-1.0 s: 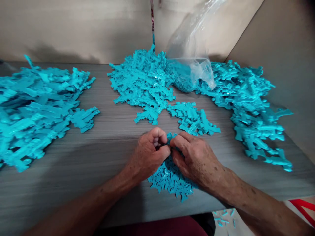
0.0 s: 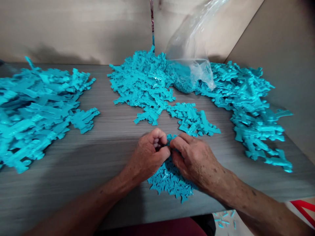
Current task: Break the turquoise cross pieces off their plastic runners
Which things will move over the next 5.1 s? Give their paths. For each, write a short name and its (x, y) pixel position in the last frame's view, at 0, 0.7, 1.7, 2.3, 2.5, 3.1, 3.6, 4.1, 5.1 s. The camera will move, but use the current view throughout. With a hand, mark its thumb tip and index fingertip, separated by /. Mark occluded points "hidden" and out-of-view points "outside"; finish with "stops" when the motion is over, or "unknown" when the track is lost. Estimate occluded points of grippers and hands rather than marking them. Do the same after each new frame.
turquoise plastic runner piece: (169, 140) (170, 140) (170, 141) (170, 138) (169, 136) (171, 135) stops
left hand: (164, 150)/(164, 146) (164, 151)/(164, 148) (165, 150)/(165, 149) (165, 149)/(165, 146) (168, 146)/(166, 143) (169, 144)/(166, 144) (169, 143)/(166, 143) (168, 144)/(166, 144) (167, 143)/(170, 139)
right hand: (176, 149)/(172, 152) (178, 150)/(172, 151) (178, 151)/(173, 150) (176, 149)/(173, 150) (174, 149)/(173, 151) (174, 147)/(176, 152) (174, 145)/(174, 149) (176, 142)/(175, 151) (178, 144)/(180, 154)

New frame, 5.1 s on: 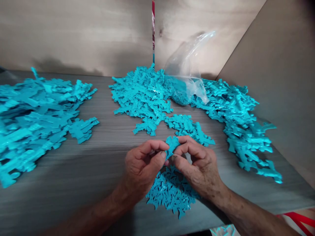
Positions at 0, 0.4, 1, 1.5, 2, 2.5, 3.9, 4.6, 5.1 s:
turquoise plastic runner piece: (170, 146) (171, 149) (172, 150) (171, 150) (170, 150) (169, 149) (162, 118) (157, 88) (153, 89)
left hand: (166, 155)/(168, 150) (162, 156)/(171, 154) (165, 158)/(173, 155) (164, 159)/(170, 155) (163, 159)/(166, 156) (164, 158)/(165, 154) (162, 117)/(170, 116) (155, 96)/(159, 84) (152, 92)/(159, 82)
right hand: (176, 156)/(178, 166) (177, 159)/(179, 167) (176, 160)/(178, 167) (176, 158)/(176, 160) (177, 158)/(176, 164) (173, 158)/(173, 167) (171, 114)/(172, 121) (167, 94)/(168, 98) (164, 93)/(163, 96)

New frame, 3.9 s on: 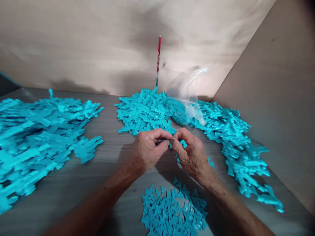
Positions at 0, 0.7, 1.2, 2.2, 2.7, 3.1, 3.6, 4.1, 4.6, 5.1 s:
turquoise plastic runner piece: (166, 142) (164, 119) (161, 120) (163, 116) stops
left hand: (167, 141)/(173, 140) (162, 125)/(165, 115) (160, 123)/(166, 116) (159, 124)/(166, 119) (160, 124)/(166, 120) (158, 126)/(165, 119) (158, 126)/(165, 119) (158, 126)/(163, 120) (160, 127)/(162, 120) (157, 128)/(162, 121)
right hand: (175, 139)/(175, 145) (172, 124)/(174, 128) (170, 124)/(170, 127) (172, 124)/(170, 126) (171, 122)/(169, 125) (171, 125)/(168, 125) (170, 126)/(167, 127) (169, 127)/(168, 128) stops

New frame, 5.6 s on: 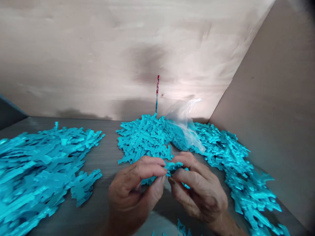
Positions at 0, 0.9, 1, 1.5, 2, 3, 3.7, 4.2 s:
turquoise plastic runner piece: (168, 168) (161, 167) (161, 167) (159, 168) (159, 168) (168, 164) stops
left hand: (159, 176)/(165, 176) (160, 170)/(163, 164) (161, 170)/(164, 164) (159, 171)/(163, 165) (160, 170)/(166, 164) (157, 174)/(169, 170) (160, 175)/(169, 172) (159, 174)/(168, 173)
right hand: (176, 177)/(170, 180) (169, 171)/(170, 178) (169, 172)/(170, 178) (167, 170)/(170, 178) (168, 169)/(168, 173) (174, 174)/(168, 175) (174, 175)/(169, 174) (171, 172)/(172, 175)

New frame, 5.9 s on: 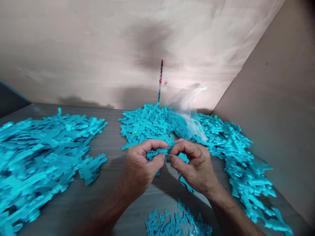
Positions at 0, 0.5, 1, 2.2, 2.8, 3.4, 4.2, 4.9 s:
turquoise plastic runner piece: (162, 151) (161, 150) (150, 150) hidden hidden hidden hidden hidden
small pile of turquoise runners: hidden (189, 182) (189, 182) (192, 170) (190, 172) (193, 178) (191, 175) (194, 174)
long heap of turquoise runners: (237, 155) (237, 155) (237, 155) (237, 155) (237, 155) (233, 153) (225, 149) (225, 152)
left hand: (163, 155)/(166, 149) (160, 154)/(165, 145) (149, 150)/(150, 147) (179, 180)/(182, 162) (176, 174)/(179, 158) (177, 182)/(179, 164) (183, 193)/(183, 160) (188, 197)/(186, 162)
right hand: (171, 156)/(173, 161) (171, 156)/(173, 154) (184, 149)/(182, 151) (194, 165)/(189, 152) (197, 171)/(184, 164) (232, 156)/(233, 151) (206, 162)/(205, 154) (206, 130)/(208, 123)

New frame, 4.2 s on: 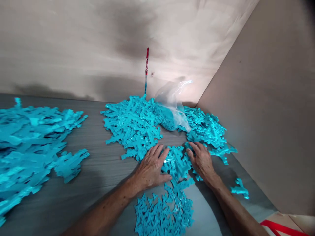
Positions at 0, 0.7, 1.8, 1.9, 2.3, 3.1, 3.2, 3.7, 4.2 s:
clear plastic bag of turquoise pieces: (171, 109) (171, 109) (171, 109) (171, 109) (165, 107) (191, 91) (194, 90) (198, 107) (196, 110)
long heap of turquoise runners: (204, 136) (205, 139) (202, 150) (202, 150) (194, 147) stops
left hand: (169, 178)/(169, 150) (173, 181)/(171, 151) (169, 181)/(170, 151) (169, 181)/(170, 151) (169, 183)/(170, 152) (170, 183)/(170, 152) (170, 183)/(170, 152) (172, 183)/(169, 151) (163, 159)/(160, 145)
right hand: (189, 149)/(188, 143) (190, 122)/(191, 115) (187, 128)/(187, 125) (184, 128)/(185, 122) (163, 115)/(166, 108) unknown

